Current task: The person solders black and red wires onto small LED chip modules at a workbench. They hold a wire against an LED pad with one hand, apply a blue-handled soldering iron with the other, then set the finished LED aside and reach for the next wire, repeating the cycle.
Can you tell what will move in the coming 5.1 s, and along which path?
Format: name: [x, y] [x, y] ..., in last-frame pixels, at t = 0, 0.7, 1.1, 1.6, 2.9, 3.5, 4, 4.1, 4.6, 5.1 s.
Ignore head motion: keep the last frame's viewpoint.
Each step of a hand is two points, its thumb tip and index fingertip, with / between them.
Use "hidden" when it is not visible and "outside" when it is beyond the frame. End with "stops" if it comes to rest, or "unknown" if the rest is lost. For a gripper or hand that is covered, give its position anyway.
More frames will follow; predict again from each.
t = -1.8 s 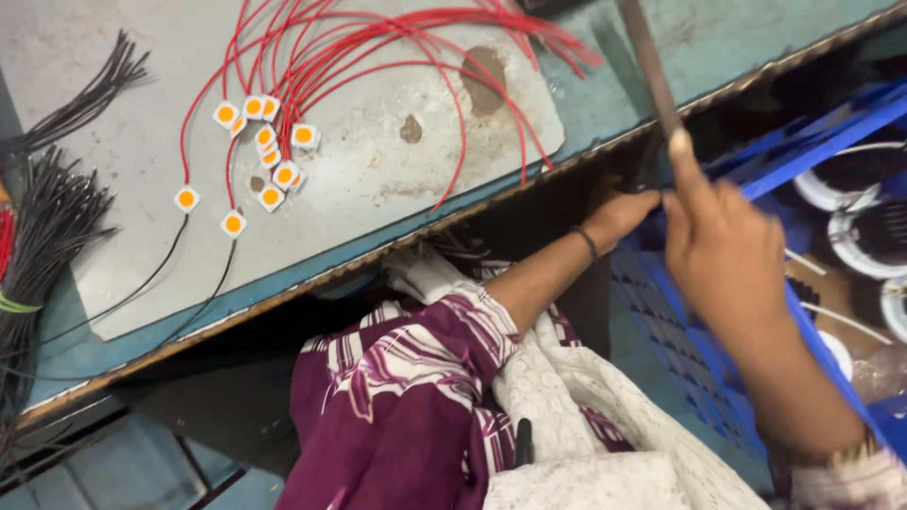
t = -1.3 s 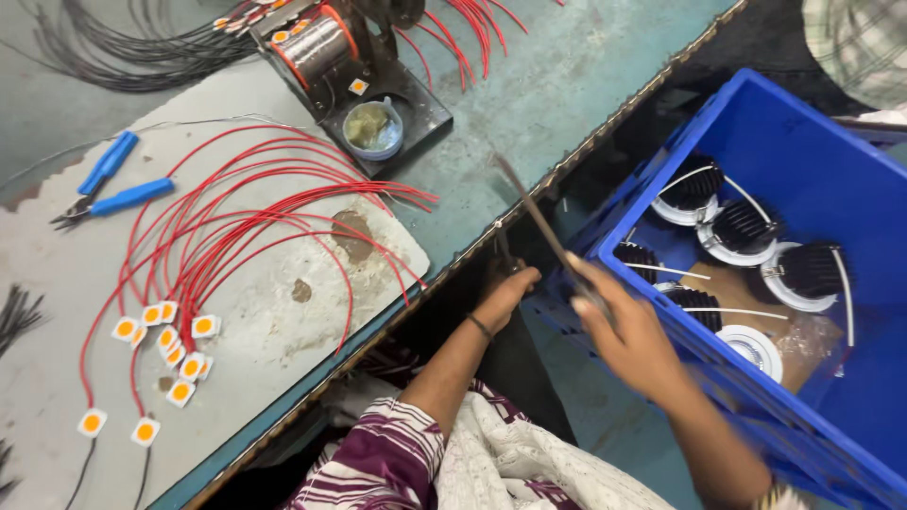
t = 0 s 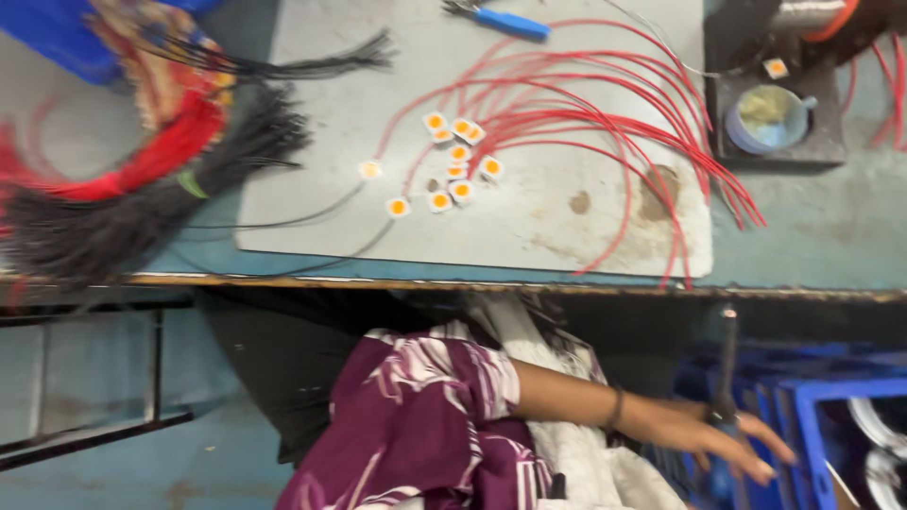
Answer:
blue-handled soldering iron: [724, 404] [773, 355] [764, 316] [749, 316] [803, 326] [802, 309] [806, 300] [826, 294] [730, 287] [708, 283]
left hand: [757, 474]/[784, 465] [736, 409]/[769, 333] [374, 372]/[384, 332] [330, 269]/[316, 257] [333, 278]/[328, 272] [331, 270]/[324, 265] [336, 273]/[327, 261] [339, 267]/[329, 250] [340, 256]/[333, 249] [342, 254]/[333, 251]
right hand: [788, 483]/[768, 475] [828, 412]/[779, 372] [841, 375]/[811, 322] [790, 319]/[817, 324] [847, 337]/[864, 333] [801, 294]/[803, 296] [802, 286]/[806, 284] [858, 295]/[868, 291] [737, 270]/[743, 275] [697, 258]/[705, 264]

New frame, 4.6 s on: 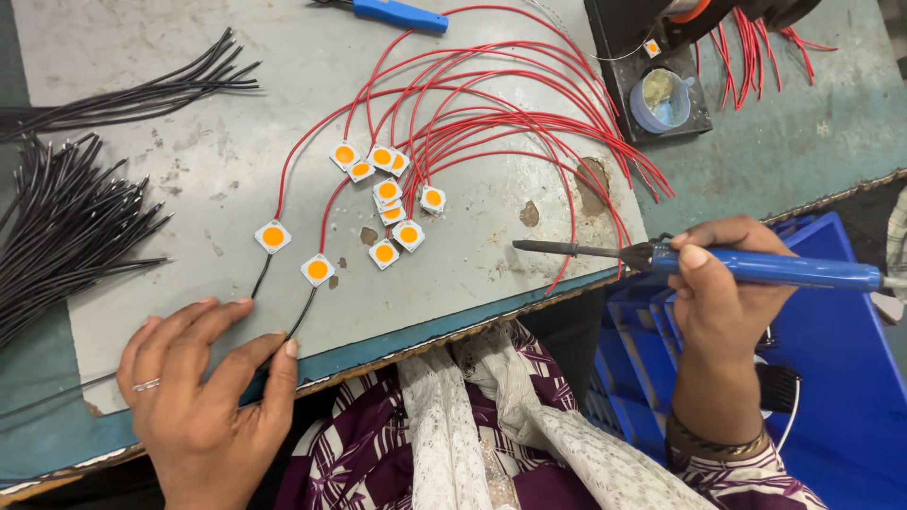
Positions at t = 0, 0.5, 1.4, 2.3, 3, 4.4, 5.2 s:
blue-handled soldering iron: [687, 262] [676, 266] [667, 281] [661, 249] [657, 231] [650, 243] [566, 207]
small bunch of black wires: [113, 103] [113, 103] [113, 103] [113, 103] [113, 103] [213, 69] outside
left hand: [287, 346]/[274, 341] [290, 343]/[275, 343] [292, 341]/[278, 339] [274, 338]/[268, 328] [302, 321]/[293, 320] [201, 89]/[153, 80] outside
right hand: [692, 247]/[693, 249] [665, 246]/[666, 248] [665, 270]/[666, 266] [704, 230]/[678, 235] [697, 221]/[675, 232] [698, 249]/[675, 255] [605, 271]/[599, 221]

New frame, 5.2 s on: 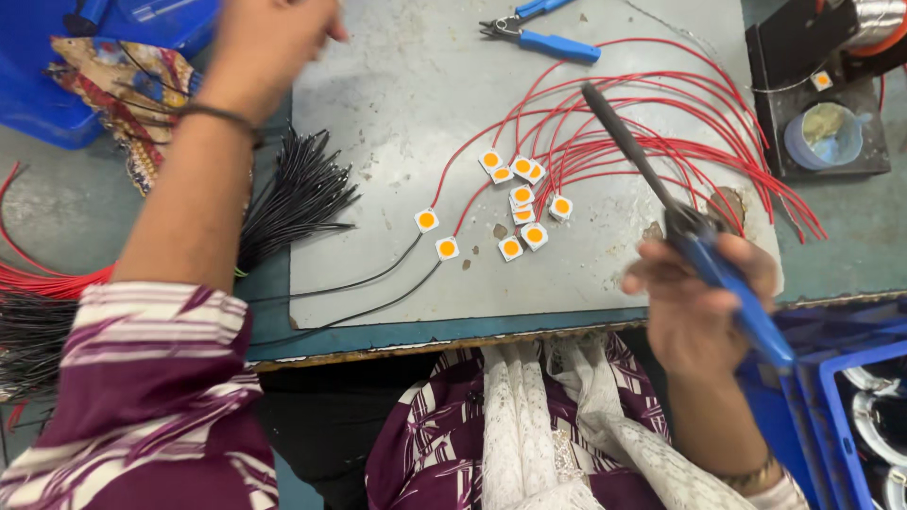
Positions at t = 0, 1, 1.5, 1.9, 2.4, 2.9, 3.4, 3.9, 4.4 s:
blue-handled soldering iron: [690, 234] [541, 224] [544, 227] [731, 250] [671, 274] [657, 281] [656, 318] [660, 309] [706, 278]
small bunch of black wires: [163, 92] [331, 264] [348, 260] [355, 260] [359, 261] stops
LED chip with red wire: [512, 248] [505, 270] stops
left hand: outside/[342, 25] [465, 315]/[461, 309] [485, 317]/[475, 300] [486, 310]/[480, 300] [488, 310]/[481, 300] [494, 314]/[483, 301] [496, 314]/[480, 302] [493, 311]/[481, 297] [496, 321]/[485, 300]
right hand: [725, 302]/[725, 252] [520, 281]/[526, 246] [533, 289]/[534, 249] [806, 302]/[784, 254] [667, 282]/[658, 271] [620, 282]/[615, 271] [603, 320]/[596, 307] [599, 309]/[599, 296] [730, 300]/[718, 276]

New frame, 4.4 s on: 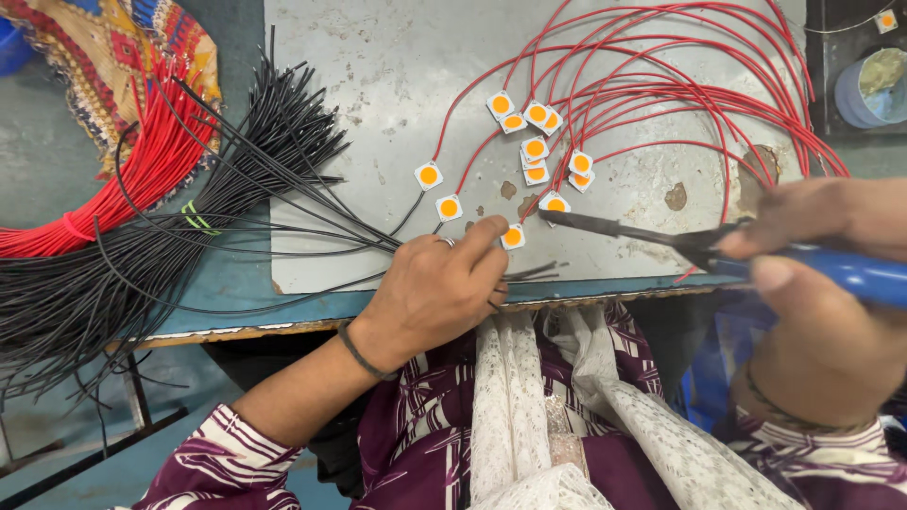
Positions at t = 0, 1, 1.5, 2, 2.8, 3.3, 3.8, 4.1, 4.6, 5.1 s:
blue-handled soldering iron: [737, 255] [735, 268] [692, 280] [660, 293] [665, 294] [666, 293] [679, 276] [736, 224] [580, 174] [539, 191]
small bunch of black wires: [347, 227] [321, 251] [332, 261] [330, 262] [330, 264] [329, 264] [330, 261] [334, 265] [256, 239] [231, 268]
LED chip with red wire: [513, 237] [497, 259] [501, 255] [500, 256] [502, 255] [502, 255] [501, 255] [499, 255] [446, 224] [447, 235]
LED chip with red wire: [554, 205] [554, 205] [554, 205] [554, 205] [554, 205] [554, 205] [554, 205] [554, 205] [539, 198] [508, 226]
left hand: [498, 288]/[487, 266] [486, 310]/[470, 291] [499, 300]/[478, 287] [493, 295]/[478, 286] [485, 290]/[480, 284] [482, 292]/[481, 285] [480, 290]/[481, 284] [497, 300]/[481, 287] [425, 256]/[412, 248] [401, 220]/[391, 207]
right hand: [764, 281]/[750, 253] [778, 288]/[771, 279] [710, 289]/[704, 258] [627, 299]/[631, 280] [639, 304]/[637, 279] [633, 304]/[632, 282] [660, 288]/[657, 264] [758, 228]/[759, 213] [560, 234]/[568, 186] [507, 242]/[516, 209]

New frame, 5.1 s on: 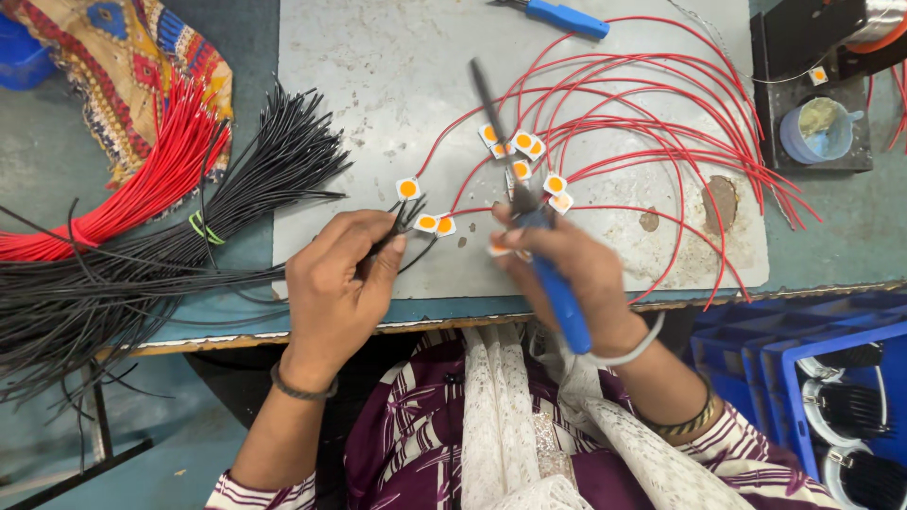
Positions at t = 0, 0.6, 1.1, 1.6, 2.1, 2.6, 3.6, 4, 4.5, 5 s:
blue-handled soldering iron: [529, 213] [530, 220] [525, 228] [657, 246] [755, 311] [745, 302] [732, 255] [673, 317] [656, 329] [653, 326]
small bunch of black wires: [234, 280] [269, 276] [293, 271] [300, 275] [313, 275] [311, 276] [311, 269] stops
LED chip with red wire: [502, 244] [484, 269] stops
left hand: [399, 238]/[390, 226] [448, 299]/[445, 287] [458, 308]/[455, 299] [459, 306]/[450, 302] [457, 304]/[447, 300] [460, 302]/[452, 296] [468, 296]/[475, 268] [461, 295]/[462, 289] stops
right hand: [499, 260]/[508, 228] [499, 276]/[522, 242] [497, 280]/[515, 245] [640, 303]/[668, 246] [763, 308]/[756, 298] [719, 289]/[724, 282] [779, 248]/[748, 253] [654, 315]/[657, 298] [619, 322]/[624, 307] [607, 318]/[616, 305]

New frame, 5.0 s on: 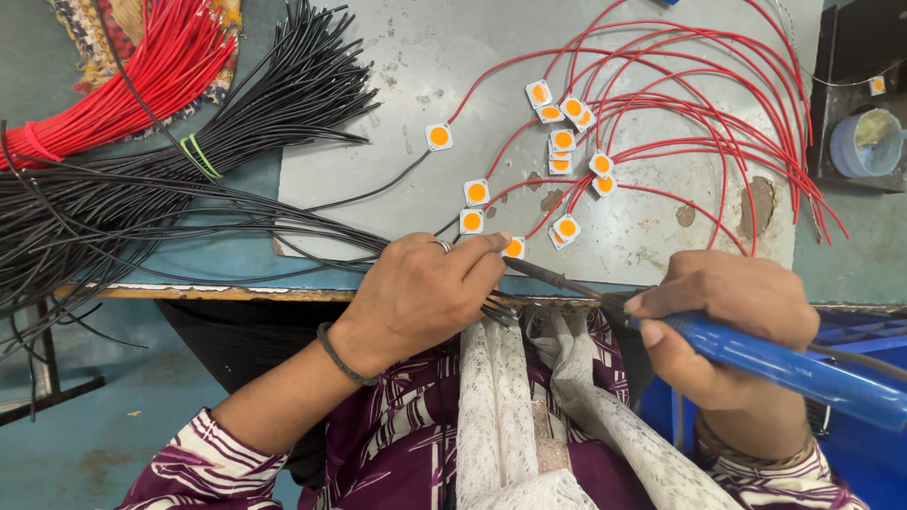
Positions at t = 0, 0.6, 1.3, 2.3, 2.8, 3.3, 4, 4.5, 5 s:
blue-handled soldering iron: [694, 331] [706, 322] [639, 204] [573, 228] [578, 222] [705, 294] [695, 347] [710, 346] [694, 338]
small bunch of black wires: [319, 225] [321, 224] [273, 222] [299, 228] [323, 225] stops
LED chip with red wire: [513, 246] [513, 246] [503, 217] stops
LED chip with red wire: [567, 227] [567, 227] [567, 227] [532, 253] [525, 263] stops
left hand: [481, 272]/[475, 271] [479, 269]/[480, 265] [445, 251]/[454, 228] [477, 292]/[479, 270] [494, 308]/[485, 284] [499, 306]/[503, 265] [494, 298]/[497, 266] [490, 287]/[484, 275] [490, 290]/[487, 273]
right hand: [645, 317]/[654, 305] [658, 311]/[662, 291] [596, 256]/[624, 222] [537, 269]/[548, 239] [529, 274]/[563, 246] [745, 326]/[723, 282] [662, 335]/[665, 322] [675, 328]/[678, 314] [643, 321]/[651, 309]

